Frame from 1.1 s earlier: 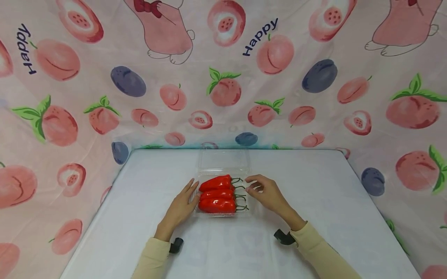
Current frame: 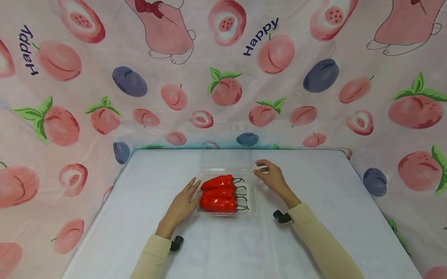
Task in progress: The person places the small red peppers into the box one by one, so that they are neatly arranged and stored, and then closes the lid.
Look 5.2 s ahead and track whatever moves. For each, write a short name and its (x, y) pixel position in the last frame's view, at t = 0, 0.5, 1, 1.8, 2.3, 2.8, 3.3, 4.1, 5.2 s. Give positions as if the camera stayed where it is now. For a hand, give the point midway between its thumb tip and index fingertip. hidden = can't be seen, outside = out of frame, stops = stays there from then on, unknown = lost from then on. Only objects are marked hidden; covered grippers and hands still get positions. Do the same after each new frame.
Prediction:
clear plastic clamshell box lid: (226, 159) (226, 159) (226, 159) (227, 159) (227, 156) (228, 151) stops
left hand: (203, 187) (203, 187) (203, 187) (203, 186) (203, 186) (203, 186) (203, 186) (203, 183) (193, 146)

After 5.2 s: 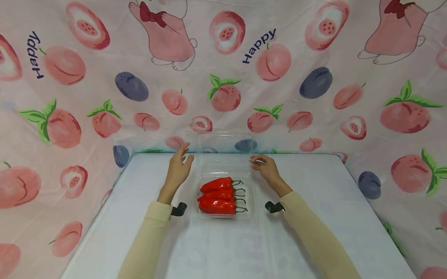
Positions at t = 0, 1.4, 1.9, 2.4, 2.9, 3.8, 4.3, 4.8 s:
clear plastic clamshell box lid: (223, 152) (225, 152) (225, 154) (225, 156) (225, 158) (224, 164) (224, 169) (224, 175)
left hand: (192, 148) (198, 138) (197, 142) (195, 148) (194, 154) (193, 164) (192, 171) (193, 179)
right hand: (253, 163) (255, 153) (261, 146) (260, 149) (259, 153) (258, 166) (258, 174) (258, 183)

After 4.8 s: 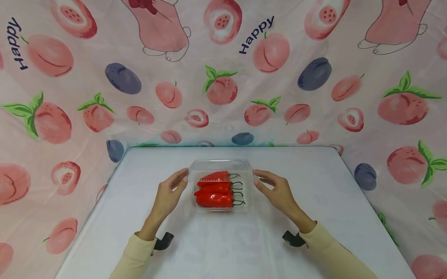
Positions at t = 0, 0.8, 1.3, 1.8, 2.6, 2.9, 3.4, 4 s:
clear plastic clamshell box lid: (221, 170) (221, 177) (222, 181) stops
left hand: (189, 174) (190, 185) (192, 188) (193, 190) (194, 193) stops
right hand: (255, 177) (255, 190) (255, 193) stops

